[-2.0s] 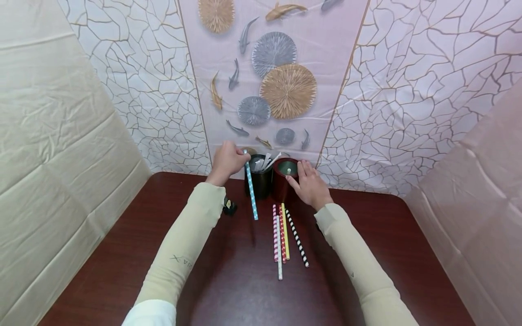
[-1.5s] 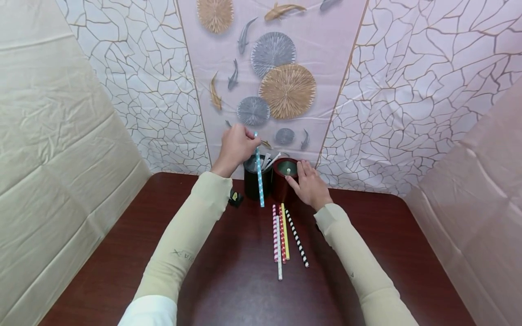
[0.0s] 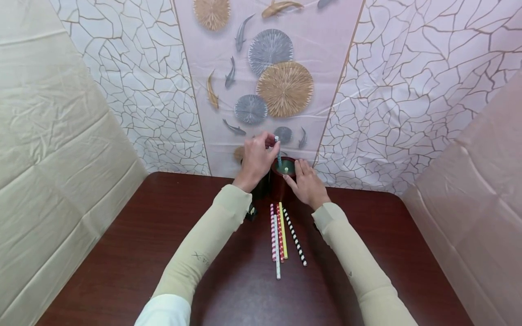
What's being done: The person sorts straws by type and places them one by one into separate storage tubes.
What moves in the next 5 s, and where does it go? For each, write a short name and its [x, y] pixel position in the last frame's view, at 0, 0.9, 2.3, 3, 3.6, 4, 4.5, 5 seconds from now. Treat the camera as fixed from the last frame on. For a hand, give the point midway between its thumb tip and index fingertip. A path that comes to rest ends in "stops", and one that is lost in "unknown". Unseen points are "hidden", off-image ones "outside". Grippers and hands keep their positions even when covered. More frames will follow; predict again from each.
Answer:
blue patterned straw: [279, 154] [285, 170] stops
pink and white striped straw: [272, 232] [272, 232] [272, 232] [272, 232] [270, 232] [268, 232] [265, 226] [264, 220]
left hand: [283, 142] [278, 148] [273, 202] [276, 205] [277, 203] [274, 203] [272, 196] [274, 193]

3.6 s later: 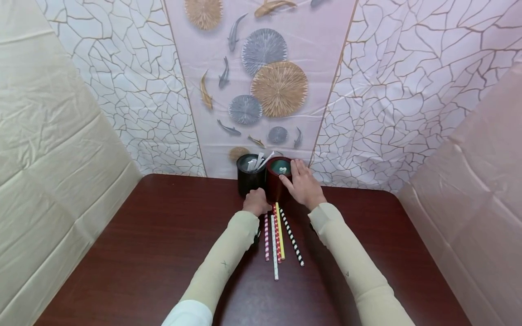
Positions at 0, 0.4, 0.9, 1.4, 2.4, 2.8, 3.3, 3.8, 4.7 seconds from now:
pink and white striped straw: [267, 233] [265, 232] [261, 227] [261, 221] [264, 190] [265, 165] [267, 143] [273, 146] [276, 167]
left hand: [273, 203] [271, 204] [269, 196] [270, 193] [273, 159] [272, 136] [272, 120] [277, 130] [278, 144]

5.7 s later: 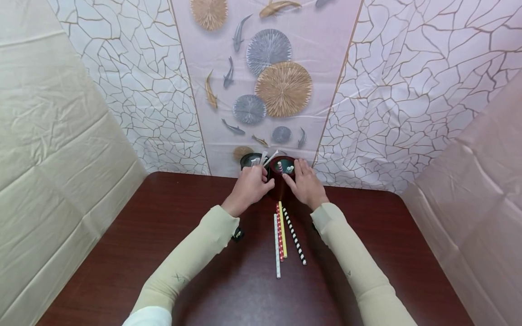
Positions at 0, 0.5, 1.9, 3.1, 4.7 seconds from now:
white straw: [277, 245] [277, 245] [273, 242] [267, 237] [255, 205]
left hand: [274, 178] [276, 205] [279, 218] [271, 210] [257, 180]

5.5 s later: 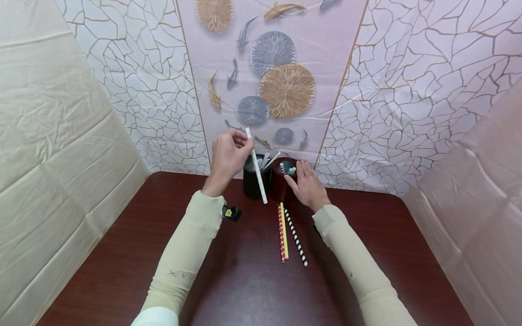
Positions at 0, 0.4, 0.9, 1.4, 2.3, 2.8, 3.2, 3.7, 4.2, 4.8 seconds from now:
white straw: [257, 167] [266, 138] [281, 128] [283, 147] [283, 165] stops
left hand: [256, 140] [263, 115] [282, 112] [287, 133] [281, 154] [280, 178] [277, 196] [282, 211] [283, 207] [283, 207]

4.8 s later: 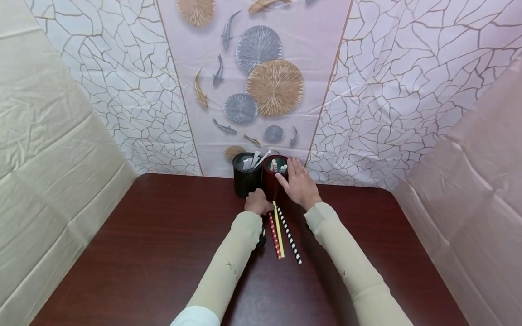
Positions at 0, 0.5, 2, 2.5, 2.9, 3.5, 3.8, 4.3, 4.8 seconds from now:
red patterned straw: [274, 233] [273, 232] [259, 219] [253, 213] [246, 196] [252, 155] [260, 135] [268, 132] [268, 164]
left hand: [275, 205] [275, 204] [262, 193] [257, 183] [249, 165] [253, 126] [258, 112] [268, 118] [275, 132]

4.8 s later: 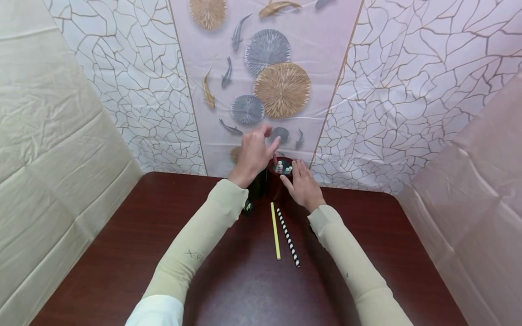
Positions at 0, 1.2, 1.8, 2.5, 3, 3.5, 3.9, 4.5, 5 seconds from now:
left hand: [281, 134] [268, 181] [269, 205] [277, 209] [277, 203] [277, 200] [275, 200] stops

